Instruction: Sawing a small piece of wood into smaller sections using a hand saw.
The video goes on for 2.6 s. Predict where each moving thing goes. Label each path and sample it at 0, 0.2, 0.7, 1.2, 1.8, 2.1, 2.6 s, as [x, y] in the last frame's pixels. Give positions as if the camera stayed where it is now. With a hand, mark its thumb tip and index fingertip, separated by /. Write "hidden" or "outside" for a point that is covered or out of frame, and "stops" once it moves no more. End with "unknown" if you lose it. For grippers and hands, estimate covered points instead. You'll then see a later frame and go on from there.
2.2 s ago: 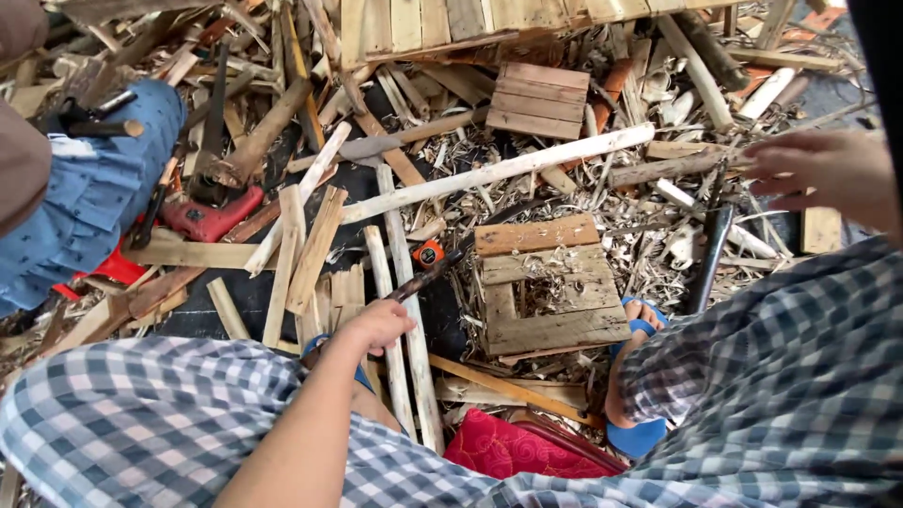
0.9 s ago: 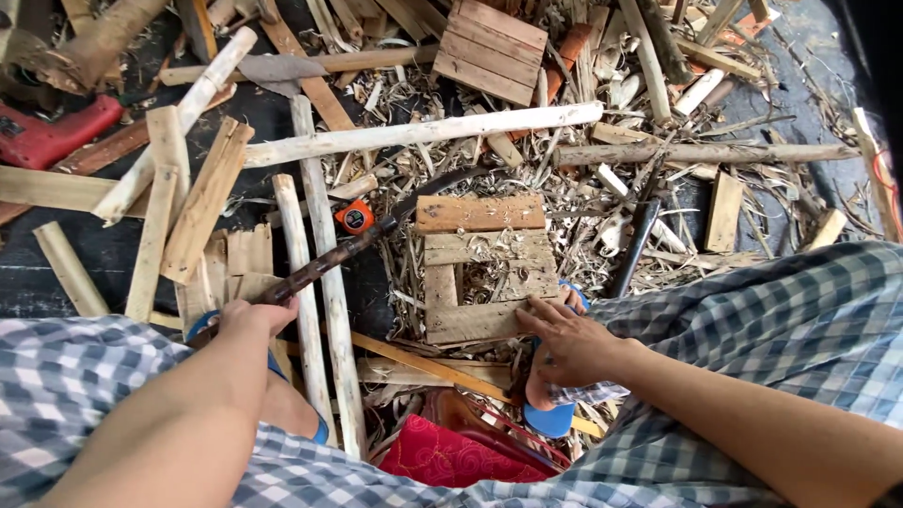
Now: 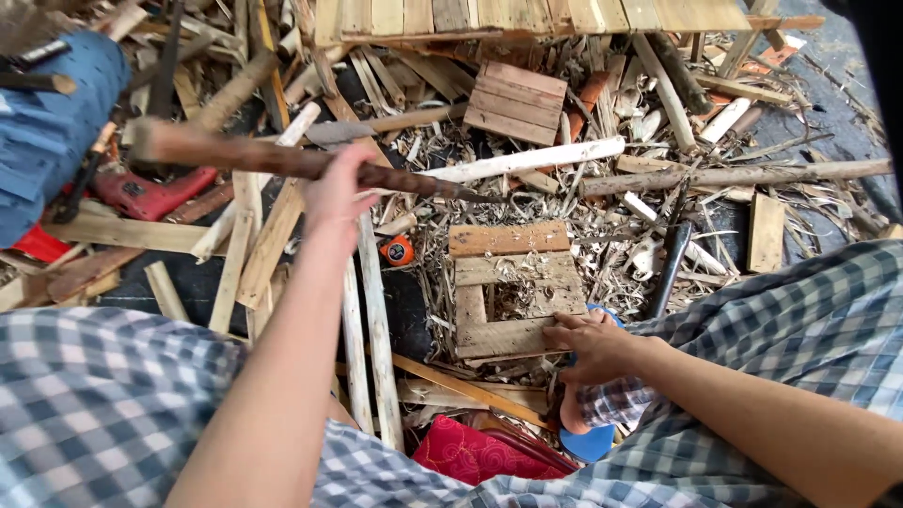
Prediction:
long-handled curved knife: [332, 168] [385, 137] [346, 121] [593, 157] [855, 63] outside outside
left hand: [377, 146]/[352, 158] [438, 113]/[436, 136] [320, 42]/[355, 80] [366, 120]/[425, 139] [433, 197]/[451, 199] [439, 211]/[447, 208] [498, 183]/[505, 175]
right hand: [561, 379]/[542, 330] [562, 363]/[549, 326] [566, 308]/[558, 296] [815, 86]/[733, 79] outside outside outside

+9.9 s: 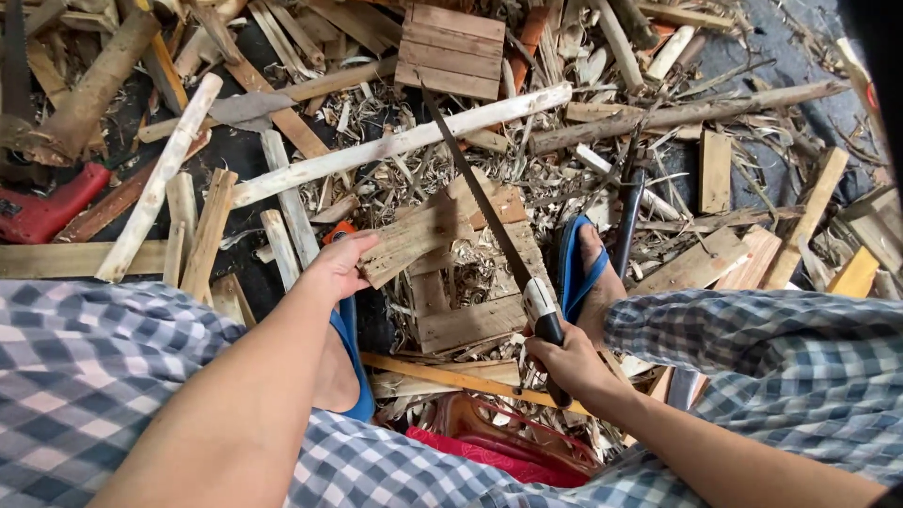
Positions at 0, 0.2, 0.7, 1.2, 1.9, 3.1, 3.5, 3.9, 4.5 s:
hand saw with black and white handle: [508, 251] [508, 257] [505, 259] [513, 268] [499, 279] [516, 275] [515, 278] [512, 282] [508, 285]
left hand: [379, 235]/[375, 230] [370, 248]/[359, 233] [404, 258]/[381, 225] [401, 256]/[380, 224] [404, 254]/[379, 217] [366, 245]/[351, 245] [367, 245]/[353, 237] [372, 248]/[357, 249] [380, 252]/[366, 247]
right hand: [527, 347]/[526, 346] [528, 348]/[526, 344] [523, 354]/[524, 355] [523, 366]/[521, 360] [527, 370]/[522, 366] [528, 365]/[523, 359] [529, 370]/[522, 362] [522, 375]/[525, 366] [509, 347]/[520, 347]

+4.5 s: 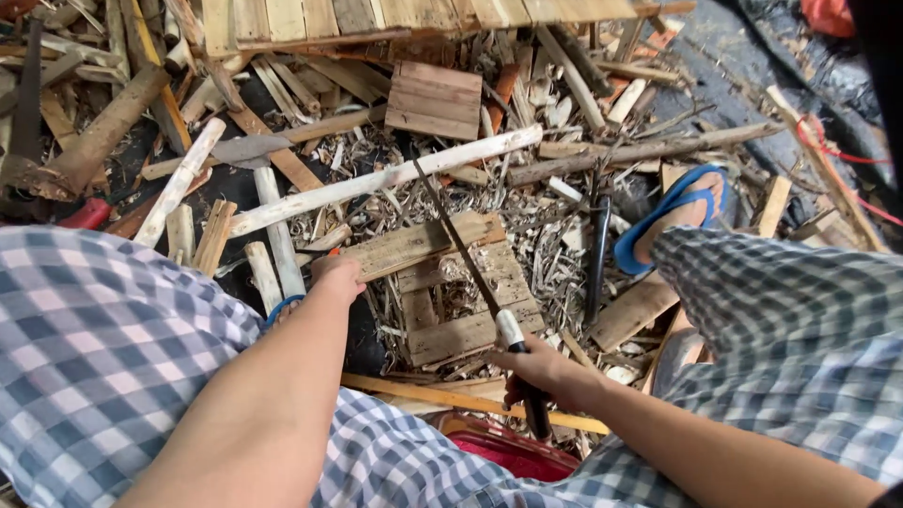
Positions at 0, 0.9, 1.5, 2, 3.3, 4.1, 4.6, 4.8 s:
stacked short wooden planks: [412, 246] [425, 238] [411, 235] [406, 232] stops
left hand: [361, 270]/[347, 265] [421, 258]/[419, 220] [408, 258]/[402, 219] [403, 256]/[399, 220] [408, 253]/[391, 226] [408, 259]/[393, 229] [401, 257]/[387, 226] [402, 256]/[388, 224]
right hand: [492, 360]/[503, 360] [510, 356]/[513, 357] [510, 344]/[514, 346] [511, 355]/[511, 339] [534, 350]/[528, 318] [526, 355]/[517, 322] [539, 358]/[521, 326] [539, 358]/[522, 325]

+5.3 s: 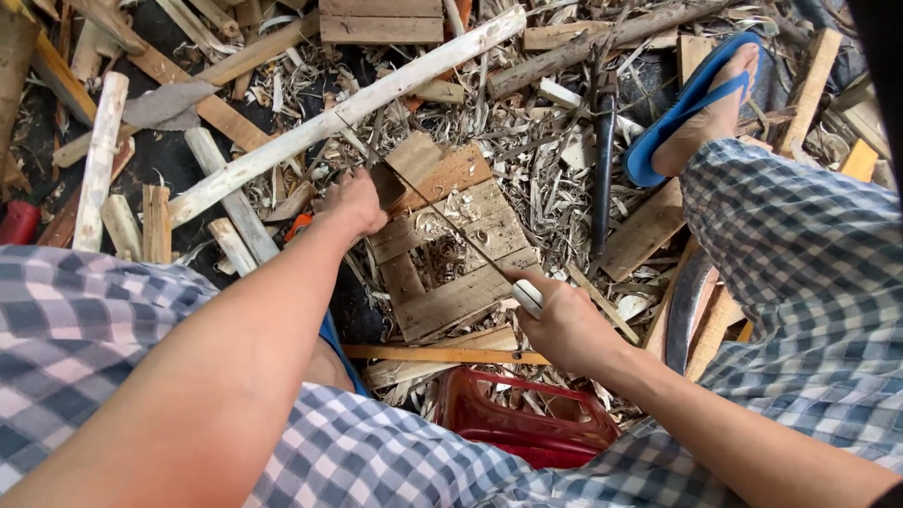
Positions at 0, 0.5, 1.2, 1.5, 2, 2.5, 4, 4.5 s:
hand saw with black and white handle: [483, 254] [481, 256] [489, 253] [460, 237] [479, 255] [488, 262] [471, 241] [477, 246]
left hand: [380, 215]/[355, 175] [390, 218]/[358, 179] [382, 219]/[358, 180] [386, 222]/[363, 183] [386, 218]/[361, 182] [381, 215]/[355, 182] [399, 228]/[370, 186] [400, 222]/[371, 181]
right hand: [523, 315]/[499, 276] [517, 315]/[497, 277] [522, 305]/[503, 265] [483, 287]/[473, 255] [510, 304]/[491, 268] [531, 314]/[504, 277] [498, 291]/[483, 260] [492, 293]/[476, 255]

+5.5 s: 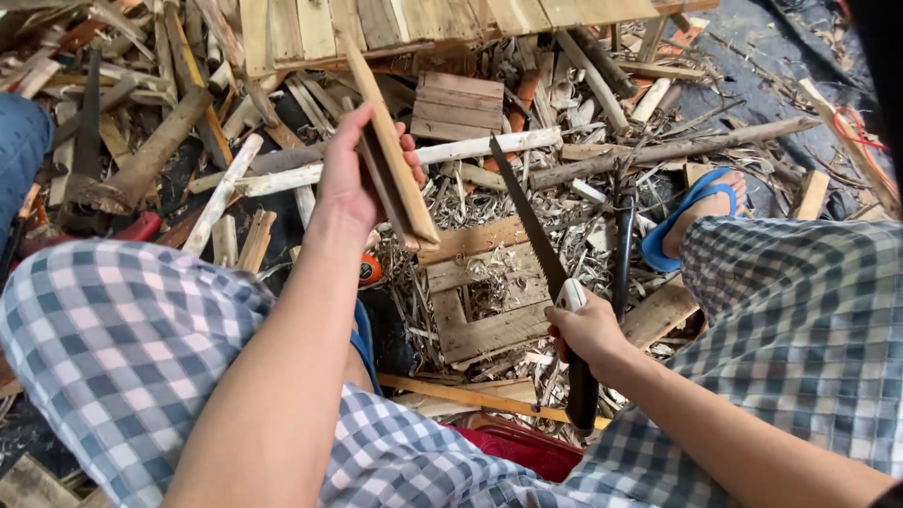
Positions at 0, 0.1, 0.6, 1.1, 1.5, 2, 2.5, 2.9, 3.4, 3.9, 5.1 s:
hand saw with black and white handle: [553, 271] [549, 273] [537, 281] [540, 285] [540, 284] [561, 281] [542, 280] [537, 287] [534, 281] [534, 289] [552, 274]
stacked short wooden planks: [387, 148] [377, 144] [405, 116] [411, 125] [418, 130] [421, 225] [440, 245] stops
left hand: [369, 101]/[399, 126] [353, 92]/[395, 116] [397, 109]/[395, 98] [417, 119]/[405, 110] [426, 123]/[420, 114] [441, 229]/[444, 213] [444, 247]/[446, 245] [442, 276]/[421, 235] [436, 262]/[419, 234] [413, 242]/[378, 225] [373, 263]/[372, 272]
right hand: [549, 311]/[554, 306] [545, 313]/[549, 308] [537, 324]/[539, 312] [541, 324]/[541, 319] [541, 324]/[542, 318] [555, 318]/[557, 310] [546, 327]/[546, 309] [539, 330]/[541, 328] [544, 328]/[541, 308] [543, 333]/[540, 323] [548, 321]/[553, 291]

